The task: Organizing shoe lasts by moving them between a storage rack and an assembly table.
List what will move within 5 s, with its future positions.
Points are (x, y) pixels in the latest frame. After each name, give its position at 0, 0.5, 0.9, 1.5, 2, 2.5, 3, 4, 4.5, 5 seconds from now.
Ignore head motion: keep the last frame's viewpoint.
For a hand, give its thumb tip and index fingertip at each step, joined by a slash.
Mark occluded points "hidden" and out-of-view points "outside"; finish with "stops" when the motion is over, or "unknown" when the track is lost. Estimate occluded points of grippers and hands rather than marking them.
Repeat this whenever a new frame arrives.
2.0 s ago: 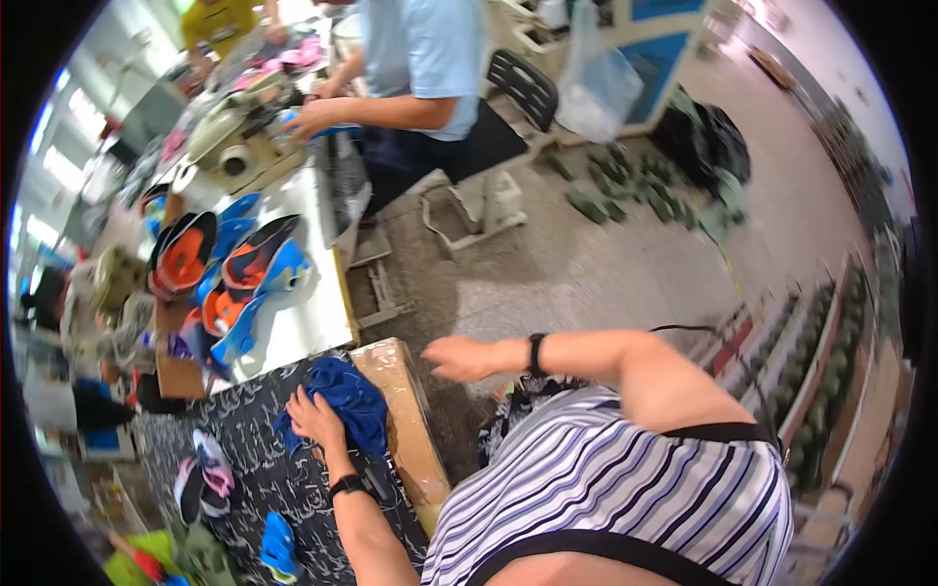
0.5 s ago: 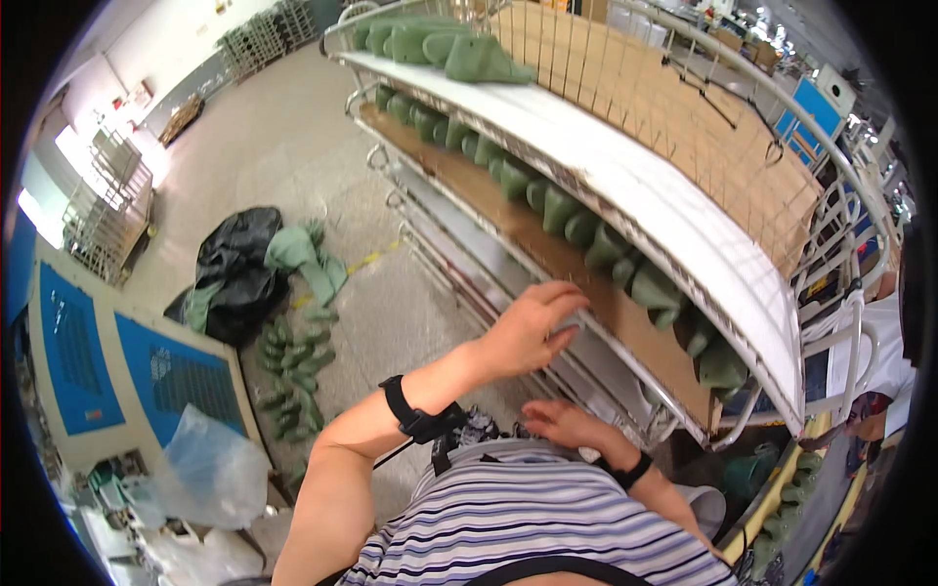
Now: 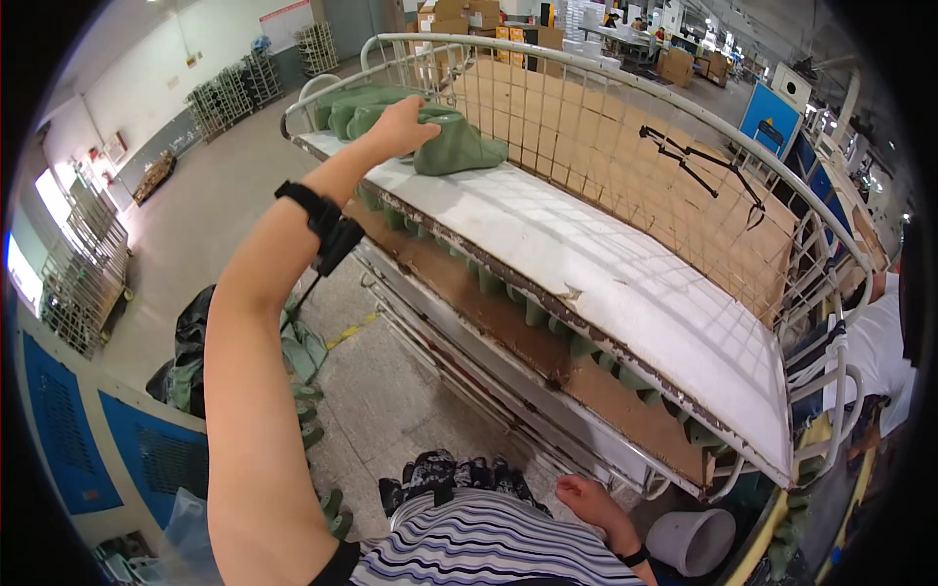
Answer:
green shoe last: (457, 148) (467, 163) (484, 234) (582, 238) (654, 296) (665, 296) (667, 291) outside outside outside
green shoe last: (415, 135) (415, 135) (415, 135) (449, 154) (557, 177) stops
green shoe last: (382, 123) (382, 123) (382, 123) (382, 123) (382, 123) (428, 146) (439, 152) outside outside outside
left hand: (434, 122)/(420, 99) (472, 148)/(462, 134) (426, 249)/(493, 211) (423, 147)/(442, 143) (426, 79)/(417, 73) (458, 123)/(451, 130) (475, 138)/(480, 137) outside outside outside
right hand: (557, 493)/(560, 483) (566, 518)/(571, 471) (517, 213)/(536, 185) (586, 239)/(626, 212) (680, 310)/(711, 281) (693, 309)/(722, 286) (680, 305)/(731, 294) outside outside outside

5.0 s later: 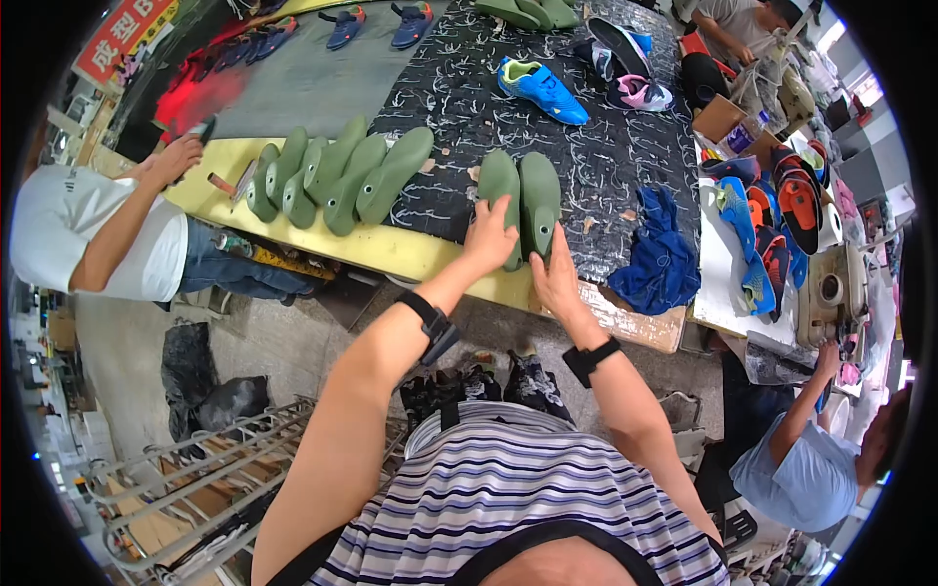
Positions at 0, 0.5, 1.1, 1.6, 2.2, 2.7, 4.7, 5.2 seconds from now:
green shoe last: (539, 202) (534, 217) (557, 231) (587, 18) (559, 10) stops
green shoe last: (500, 198) (500, 192) (455, 176) (460, 178) (445, 154) (438, 170) stops
left hand: (511, 229)/(504, 196) (514, 238)/(512, 206) (458, 217)/(454, 186) (465, 221)/(463, 192) (441, 192)/(442, 164) (426, 345)/(408, 326) (578, 549)/(576, 546) outside
right hand: (535, 253)/(561, 223) (538, 167)/(551, 142) (582, 176)/(585, 169) (614, 29)/(609, 32) (562, 217)/(554, 221) (493, 279)/(488, 283) (446, 576)/(447, 570) outside

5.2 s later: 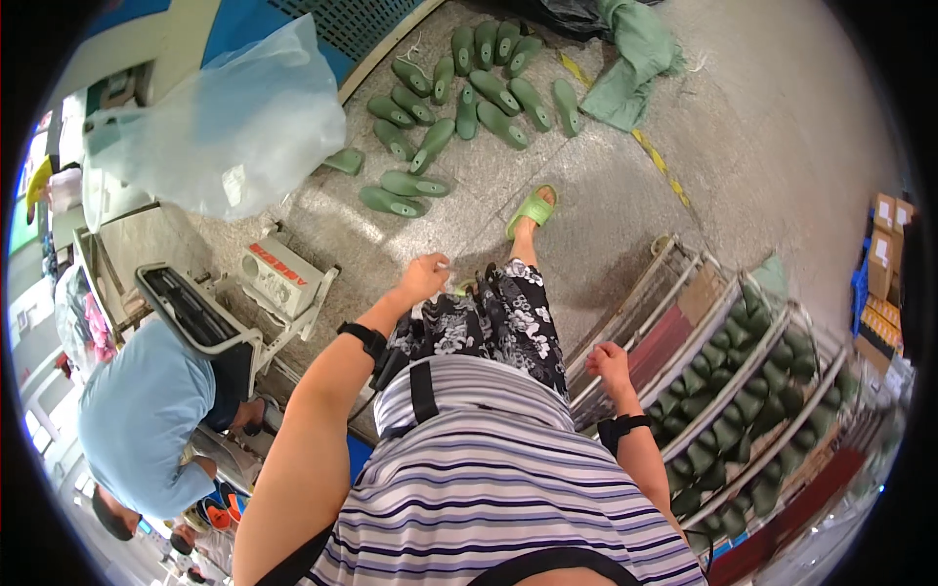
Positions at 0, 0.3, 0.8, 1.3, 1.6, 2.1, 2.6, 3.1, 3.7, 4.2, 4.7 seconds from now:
green shoe last: (501, 125) (501, 125) (501, 125) (496, 148) (453, 166) (364, 283) (369, 493) (385, 542) outside (395, 578) (396, 577)
green shoe last: (531, 103) (531, 103) (531, 103) (544, 144) (541, 149) (410, 209) (379, 451) (382, 508) (361, 567) (369, 562) (368, 552)
left hand: (445, 272)/(446, 263) (480, 200)/(477, 196) (530, 138)/(505, 150) (502, 158)/(499, 167) (469, 186)/(459, 197) (432, 310)/(414, 327) (401, 493)/(403, 490) (392, 537)/(402, 531) (395, 583)/(404, 582) (404, 570)/(411, 576) (404, 569)/(412, 574)
right hand: (597, 347)/(593, 346) (602, 234)/(602, 237) (544, 117)/(554, 111) (555, 157)/(567, 161) (563, 168)/(579, 162) (459, 213)/(462, 189) (385, 459)/(387, 447) (378, 513)/(376, 505) (355, 568)/(352, 559) (372, 565)/(360, 556) (368, 564)/(359, 560)

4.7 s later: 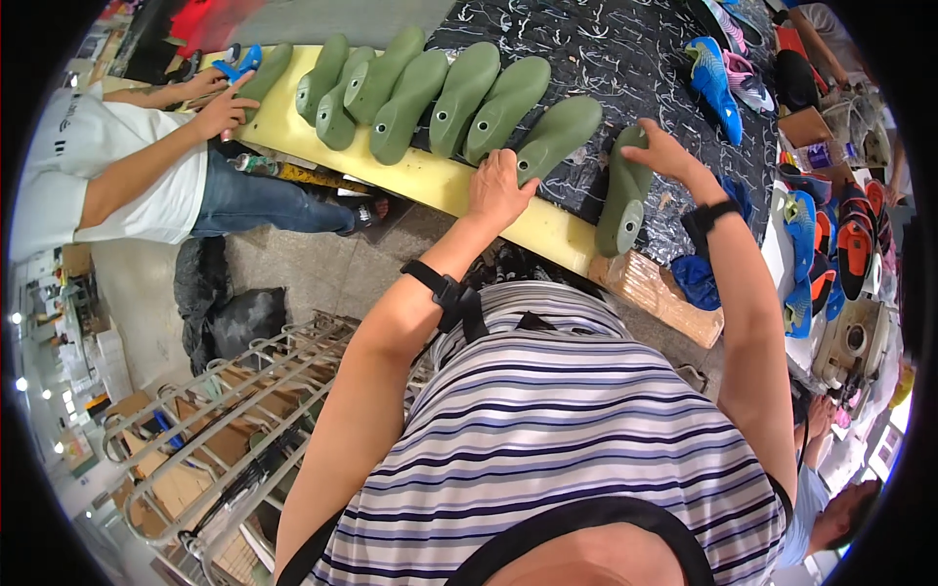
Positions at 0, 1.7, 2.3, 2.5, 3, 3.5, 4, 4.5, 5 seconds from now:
left hand: (535, 182)/(510, 162) (524, 183)/(498, 168) (526, 171)/(499, 157) (542, 183)/(508, 154) (473, 489)/(471, 489) (575, 465)/(581, 461) (548, 476)/(548, 470) (549, 522)/(549, 519) (515, 522)/(524, 516)
right hand: (629, 139)/(645, 119) (680, 178)/(673, 186) (578, 118)/(573, 125) (572, 230)/(567, 230) (434, 464)/(436, 459) (446, 534)/(448, 527) (434, 528)/(435, 524) (462, 541)/(461, 539) (481, 518)/(474, 520)

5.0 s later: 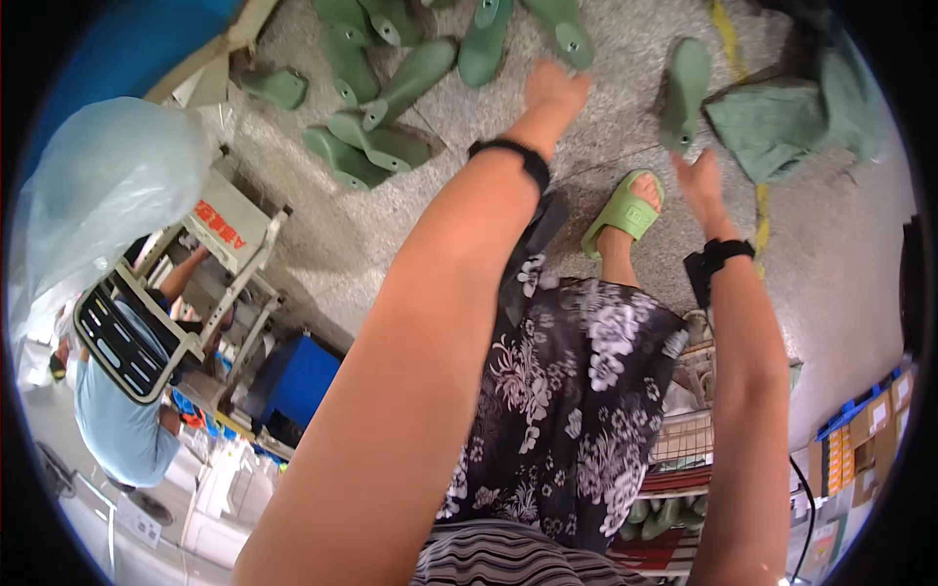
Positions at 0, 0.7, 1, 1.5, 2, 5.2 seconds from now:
green shoe last: (561, 26) (534, 178) (430, 295) (302, 383) (325, 437) (542, 391)
green shoe last: (684, 94) (656, 182) (618, 275) (495, 428) (581, 480) (479, 499)
left hand: (585, 74)/(545, 63) (546, 194)/(532, 205) (441, 309)/(448, 304) (314, 396)/(325, 386) (328, 445)/(332, 437) (474, 488)/(469, 384)
right hand: (672, 153)/(699, 154) (664, 207)/(674, 219) (626, 310)/(646, 305) (512, 461)/(541, 442) (580, 489)/(595, 479) (438, 502)/(441, 490)

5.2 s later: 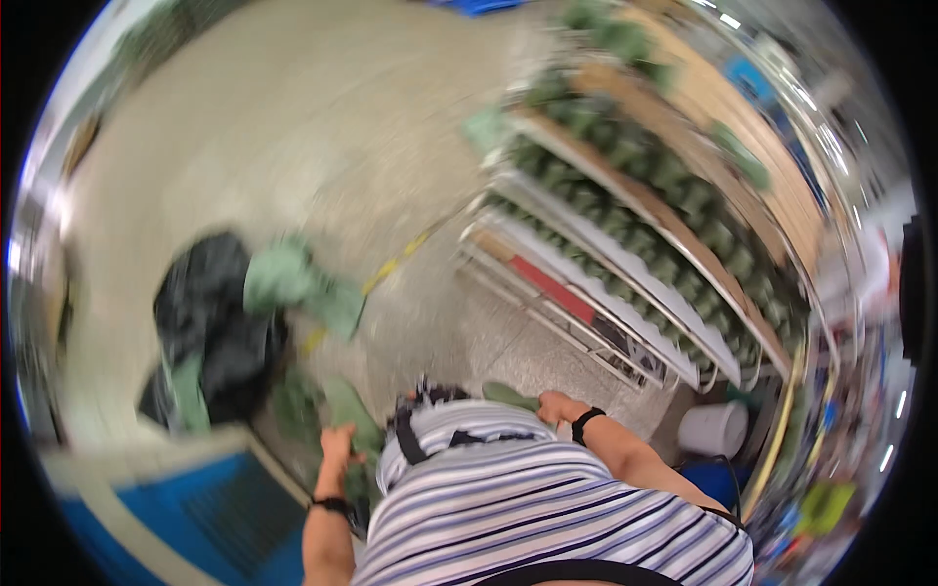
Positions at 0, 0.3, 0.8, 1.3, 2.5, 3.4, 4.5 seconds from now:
green shoe last: (352, 415) (463, 326) (778, 202) (788, 222) (788, 213) (788, 213) hidden
green shoe last: (511, 396) (567, 414) (648, 404) (652, 368) (659, 403) (661, 517) (762, 513)
green shoe last: hidden (692, 83) (692, 83) hidden (814, 100) (720, 476) (770, 481)
left hand: (352, 426)/(344, 429) (460, 347)/(453, 341) (803, 204)/(781, 196) (817, 210)/(793, 198) unknown
right hand: (537, 419)/(543, 416) (576, 435)/(581, 433) (652, 433)/(648, 421) (654, 401)/(652, 393) (656, 422)/(649, 423) (658, 529)/(647, 527) (762, 520)/(755, 518)

